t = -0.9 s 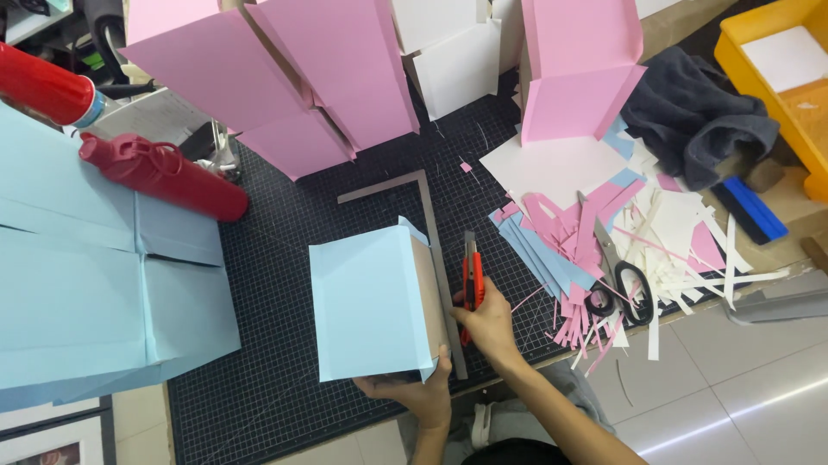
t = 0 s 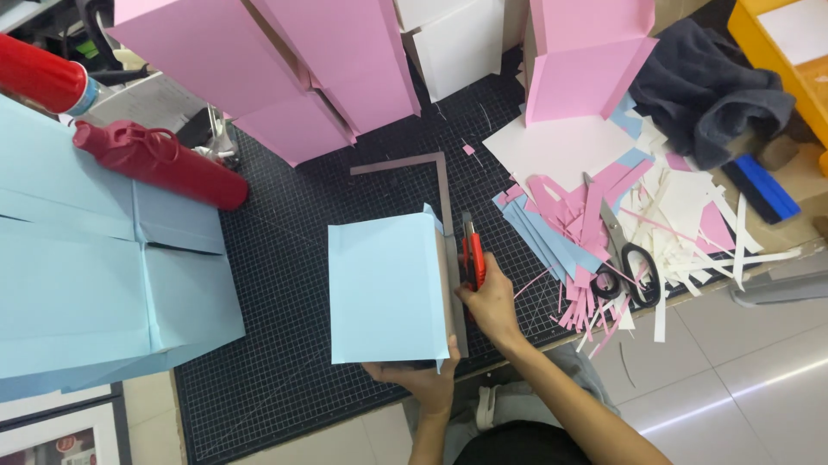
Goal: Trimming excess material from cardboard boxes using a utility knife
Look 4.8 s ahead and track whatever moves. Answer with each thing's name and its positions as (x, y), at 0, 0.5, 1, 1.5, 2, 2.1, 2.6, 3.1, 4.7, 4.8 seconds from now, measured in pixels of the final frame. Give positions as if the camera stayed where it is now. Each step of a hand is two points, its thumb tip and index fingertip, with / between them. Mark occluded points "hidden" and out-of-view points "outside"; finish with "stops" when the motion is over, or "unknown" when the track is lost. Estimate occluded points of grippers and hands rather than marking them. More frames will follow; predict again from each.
light blue paper-covered cardboard box: (391, 289) (396, 286) (400, 281) (401, 281) (401, 278) (402, 276) (373, 295) (365, 288) (418, 302) (420, 300)
red utility knife: (474, 256) (467, 254) (483, 253) (458, 242) (477, 331) (486, 354) (544, 282) (488, 272) (511, 267) (505, 255)
L-shaped metal ruler: (448, 222) (446, 206) (442, 193) (439, 185) (439, 185) (439, 185) (439, 185) (447, 232) (413, 199) (413, 199)
left hand: (450, 336)/(361, 351) (457, 327)/(375, 339) (449, 332)/(442, 314) (445, 315)/(446, 319) (455, 319)/(453, 323) (410, 334)/(434, 319) (447, 333)/(355, 355) (431, 361)/(327, 365) unknown
right hand: (458, 288)/(465, 264) (466, 290)/(466, 262) (461, 281)/(476, 269) (459, 262)/(459, 233) (485, 363)/(480, 319) (499, 383)/(486, 343) (551, 300)/(535, 266) (462, 308)/(480, 285) (473, 291)/(484, 279) (472, 288)/(480, 270)

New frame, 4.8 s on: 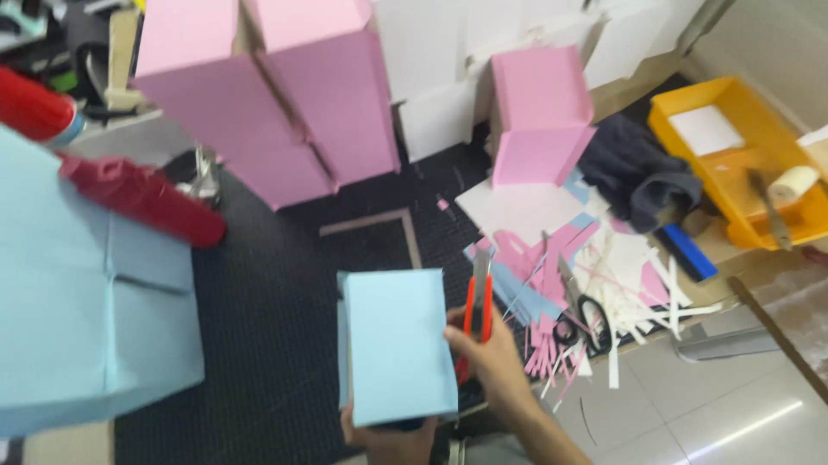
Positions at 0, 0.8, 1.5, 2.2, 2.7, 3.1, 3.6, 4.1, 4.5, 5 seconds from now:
light blue paper-covered cardboard box: (397, 346) (379, 321) (364, 279) (366, 292) (360, 304) (353, 305) (310, 335) (354, 335) (353, 327) (363, 315)
red utility knife: (479, 304) (469, 338) (481, 280) (466, 312) (453, 342) (447, 336) (439, 328) (469, 316) (449, 311) (432, 317)
L-shaped metal ruler: (414, 252) (414, 252) (414, 252) (414, 252) (414, 252) (414, 252) (404, 297) (422, 296) (437, 272) (428, 233)
right hand: (447, 335)/(455, 318) (438, 329)/(440, 320) (453, 281)/(471, 270) (443, 316)/(455, 309) (413, 359)/(438, 342) (418, 350)/(438, 336) (441, 361)/(452, 338) (453, 363)/(465, 335) (427, 347)/(439, 315) (437, 347)/(435, 319)

